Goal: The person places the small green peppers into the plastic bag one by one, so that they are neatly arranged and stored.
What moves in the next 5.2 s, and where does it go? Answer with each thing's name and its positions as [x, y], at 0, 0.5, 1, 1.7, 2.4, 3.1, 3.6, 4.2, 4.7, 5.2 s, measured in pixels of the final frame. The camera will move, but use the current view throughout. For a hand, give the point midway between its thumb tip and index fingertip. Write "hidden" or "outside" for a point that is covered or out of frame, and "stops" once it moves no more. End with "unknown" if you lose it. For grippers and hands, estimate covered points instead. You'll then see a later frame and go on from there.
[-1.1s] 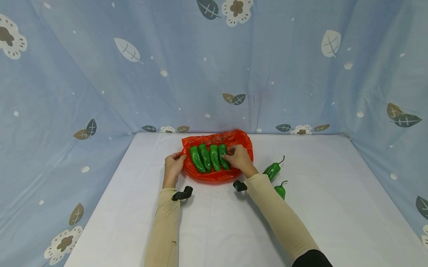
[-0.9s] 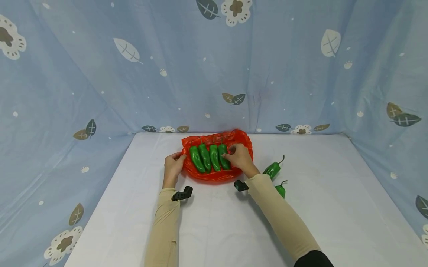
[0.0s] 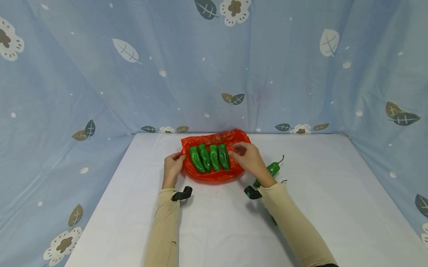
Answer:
right hand: [230, 151] [242, 153] [258, 156] [277, 163] [290, 179] [286, 194] [283, 197] [279, 198] [280, 199] [278, 201]

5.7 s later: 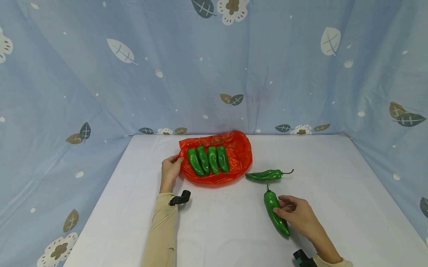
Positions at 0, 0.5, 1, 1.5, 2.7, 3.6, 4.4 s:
green pepper: [275, 213] [278, 211] [281, 206] [281, 201] [278, 185] [273, 175] [262, 164]
right hand: [276, 207] [279, 205] [281, 201] [281, 195] [279, 179] [273, 169] [264, 158]

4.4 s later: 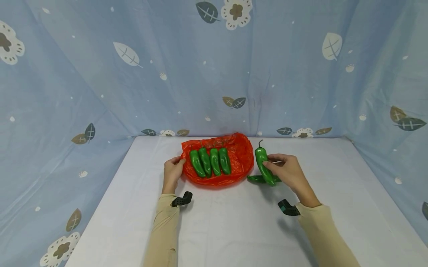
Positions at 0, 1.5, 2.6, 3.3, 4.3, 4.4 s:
green pepper: [264, 166] [245, 155] [238, 156] [234, 158] stops
right hand: [265, 160] [247, 150] [239, 151] [235, 154] stops

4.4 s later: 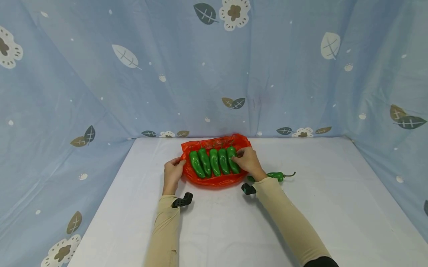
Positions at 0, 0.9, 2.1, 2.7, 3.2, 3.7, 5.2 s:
right hand: [233, 156] [232, 157] [232, 157] [235, 155] [242, 156] [256, 157] [281, 176]

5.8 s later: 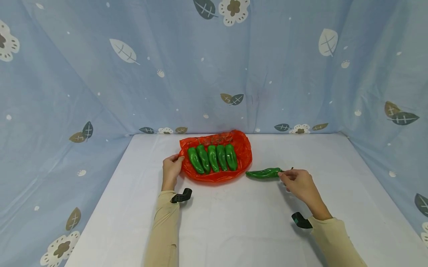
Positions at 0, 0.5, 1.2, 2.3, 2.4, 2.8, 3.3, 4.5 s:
right hand: [280, 177] [281, 176] [278, 169] [273, 169] [273, 169] [273, 168] [272, 167] [269, 159]

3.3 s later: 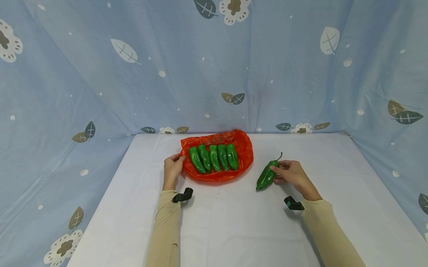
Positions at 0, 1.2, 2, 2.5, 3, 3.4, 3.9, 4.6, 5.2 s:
green pepper: [267, 175] [264, 168] [260, 160] [258, 157] [255, 152] [253, 151] [250, 149] [247, 149] [245, 149]
right hand: [273, 166] [270, 158] [266, 151] [263, 146] [260, 142] [257, 140] [254, 138] [249, 137] [246, 138]

